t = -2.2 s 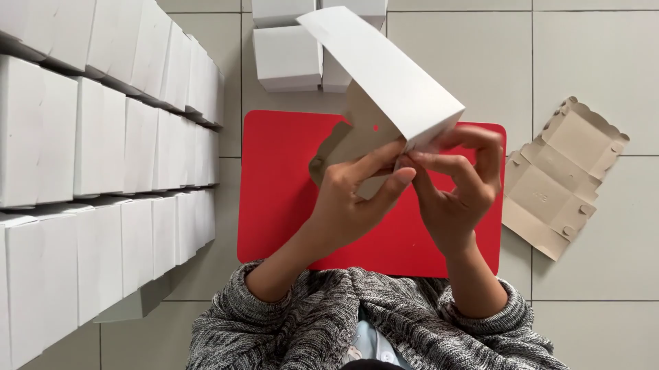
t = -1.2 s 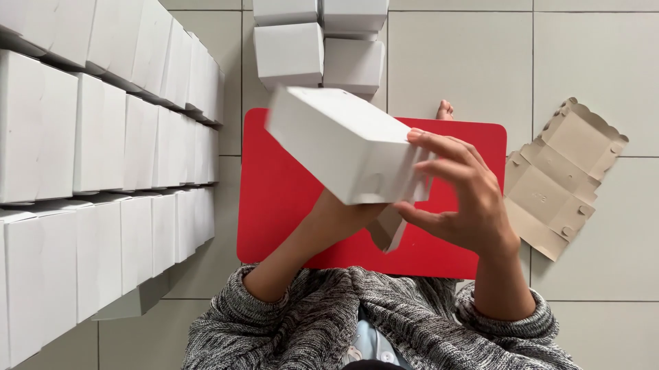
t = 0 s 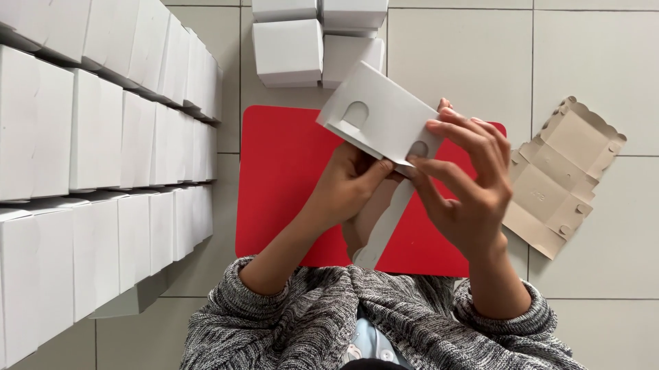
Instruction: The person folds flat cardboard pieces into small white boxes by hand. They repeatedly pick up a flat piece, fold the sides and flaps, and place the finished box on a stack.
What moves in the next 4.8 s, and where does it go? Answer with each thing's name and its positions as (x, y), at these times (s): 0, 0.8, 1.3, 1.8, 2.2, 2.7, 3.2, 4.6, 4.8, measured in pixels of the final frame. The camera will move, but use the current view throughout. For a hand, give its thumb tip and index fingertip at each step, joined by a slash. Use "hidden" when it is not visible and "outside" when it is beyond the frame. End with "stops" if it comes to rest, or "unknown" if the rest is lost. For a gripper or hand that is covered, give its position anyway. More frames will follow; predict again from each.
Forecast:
white folding cardboard box: (379, 139) (350, 118) (410, 119) (368, 129) (379, 160) (372, 161) (378, 176) stops
left hand: (396, 158)/(407, 151) (401, 175)/(390, 158) (401, 164)/(421, 154) (415, 184)/(409, 168) (415, 164)/(406, 178) (342, 124)/(381, 137) (382, 166)/(394, 161) (388, 172)/(394, 152) (397, 187)/(404, 174)
right hand: (410, 159)/(417, 166) (483, 170)/(457, 123) (394, 219)/(470, 155) (376, 188)/(435, 148) (421, 157)/(418, 124) (425, 153)/(414, 129) (389, 220)/(398, 155) (395, 171)/(392, 163) (398, 181)/(390, 152)

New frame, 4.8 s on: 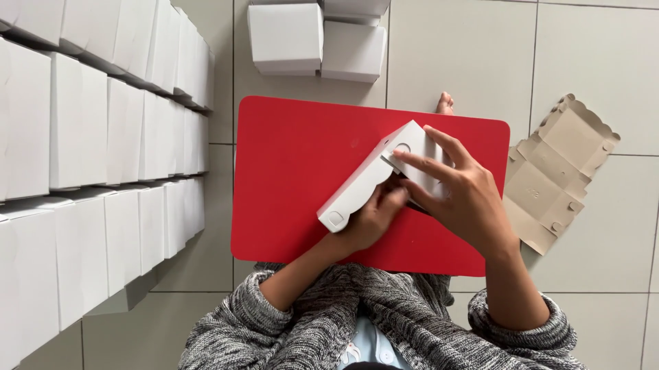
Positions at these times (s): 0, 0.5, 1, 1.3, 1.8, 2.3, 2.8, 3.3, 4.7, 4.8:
white folding cardboard box: (386, 173) (385, 167) (375, 164) (360, 166) (357, 146) (363, 141) (364, 141) (367, 126) (384, 153) (386, 149)
left hand: (402, 189)/(409, 175) (411, 186)/(418, 196) (400, 187)/(409, 196) (385, 168)/(394, 183) (385, 151)/(391, 171) (383, 149)/(391, 159) (381, 149)/(390, 157) (374, 146)/(392, 161) (349, 134)/(392, 129) (353, 137)/(371, 110)
right hand: (405, 184)/(398, 154) (405, 164)/(407, 139) (405, 158)/(399, 139) (393, 175)/(394, 143) (414, 148)/(421, 158) (409, 149)/(413, 161) (404, 153)/(411, 166) (399, 168)/(404, 142) (381, 237)/(381, 181) (393, 208)/(387, 177)

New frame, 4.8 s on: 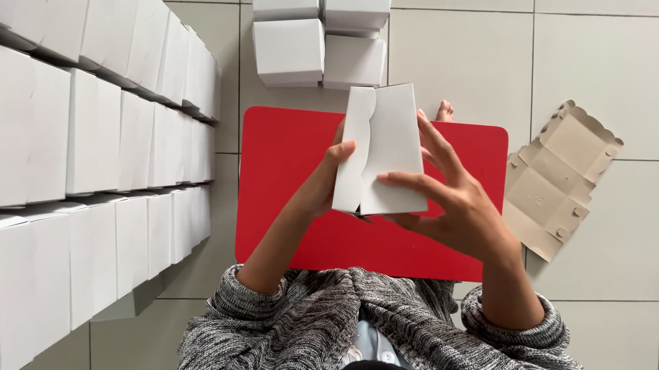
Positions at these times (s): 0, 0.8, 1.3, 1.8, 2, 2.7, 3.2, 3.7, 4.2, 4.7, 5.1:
white folding cardboard box: (381, 150) (364, 139) (356, 159) (370, 137) (373, 113) (356, 53) stops
white folding cardboard box: (558, 180) (558, 180) (558, 180) (558, 180) (558, 180) (558, 180) (558, 180) (558, 180) (557, 180) (555, 179) (589, 175)
left hand: (351, 141)/(369, 116) (389, 181)/(369, 95) (372, 201)/(392, 139) (345, 170)/(334, 134) (342, 146)/(331, 117) (328, 73)/(329, 58) (298, 59)/(269, 30) (292, 41)/(277, 12) (503, 118)/(521, 97) (513, 195)/(532, 179) (530, 179)/(547, 177)
right hand: (391, 208)/(384, 178) (445, 143)/(417, 119) (394, 166)/(402, 156) (406, 161)/(415, 143) (408, 134)/(417, 115) (383, 67)/(389, 54) (389, 63)/(394, 45) (455, 64)/(474, 35) (510, 240)/(530, 212) (517, 238)/(523, 222) (591, 220)/(587, 213)

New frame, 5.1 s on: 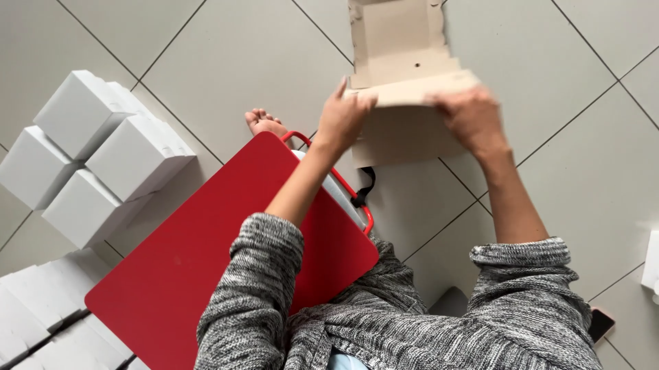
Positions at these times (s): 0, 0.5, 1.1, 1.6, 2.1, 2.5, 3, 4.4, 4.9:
white folding cardboard box: (407, 60) (228, 111) (206, 241) (207, 247) (228, 276) (203, 271) (218, 248) (224, 246) (229, 252)
left hand: (361, 114)/(371, 101) (187, 239)/(206, 225) (241, 302)/(229, 285) (256, 320)/(215, 294) (248, 356)/(251, 338) (176, 324)/(149, 317) (188, 279)/(154, 265) (197, 251)/(164, 238) (166, 241)/(160, 245)
right hand: (439, 104)/(433, 99) (324, 194)/(314, 190) (241, 287)/(214, 276) (254, 326)/(225, 285) (297, 335)/(273, 333) (236, 256)/(213, 250) (229, 243)/(210, 216) (209, 239)/(182, 224) (218, 223)/(195, 195)

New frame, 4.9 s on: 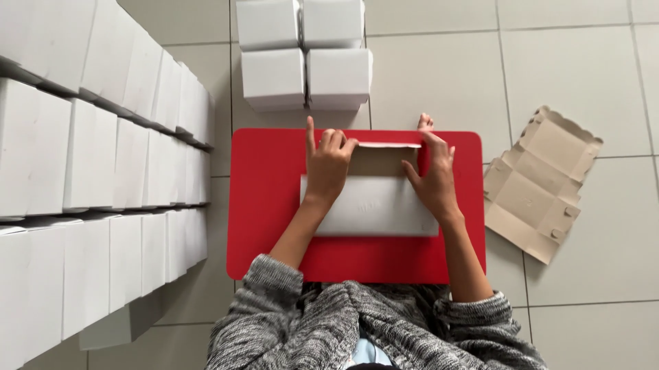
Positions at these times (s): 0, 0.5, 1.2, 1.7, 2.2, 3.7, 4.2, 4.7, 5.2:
white folding cardboard box: (371, 190) (371, 175) (346, 171) (334, 165) (330, 159) (344, 170) (341, 174) (331, 164) (335, 166)
left hand: (354, 145)/(350, 143) (409, 222)/(399, 195) (385, 198)/(390, 190) (378, 194)/(379, 190) (386, 193)/(380, 179) (376, 225)/(368, 183) (377, 224)/(372, 204) (357, 301)/(354, 205) (364, 231)/(360, 198)
right hand: (402, 164)/(419, 132) (416, 191)/(427, 186) (397, 201)/(404, 209) (388, 192)/(392, 201) (374, 188)/(387, 191) (382, 189)/(376, 192) (373, 208)/(367, 175) (337, 255)/(336, 250) (418, 152)/(432, 158)

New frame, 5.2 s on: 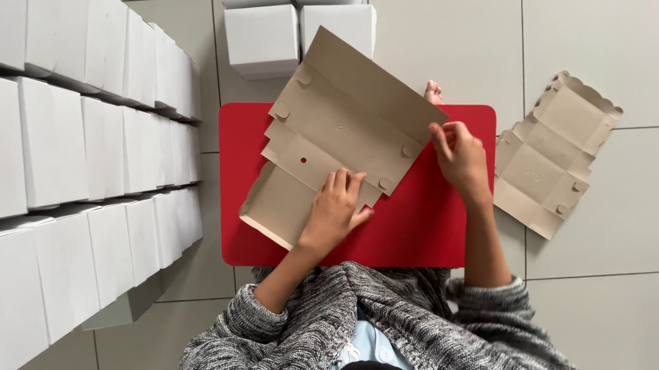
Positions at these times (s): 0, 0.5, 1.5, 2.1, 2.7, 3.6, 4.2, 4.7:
white folding cardboard box: (335, 144) (327, 145) (327, 147) (322, 148) (335, 141) (311, 138) (300, 138) (364, 175)
left hand: (367, 213)/(362, 179) (357, 191)/(357, 179) (360, 190)/(364, 191) (366, 196)/(375, 177) (353, 203)/(361, 170) (353, 186)/(353, 178) (349, 189)/(350, 191) (366, 220)/(379, 197)
right hand: (428, 128)/(441, 133) (412, 123)/(420, 145) (383, 197)/(390, 205) (377, 186)/(378, 186) (374, 179)/(390, 179) (360, 184)/(359, 183) (393, 174)/(388, 156) (449, 208)/(410, 144)

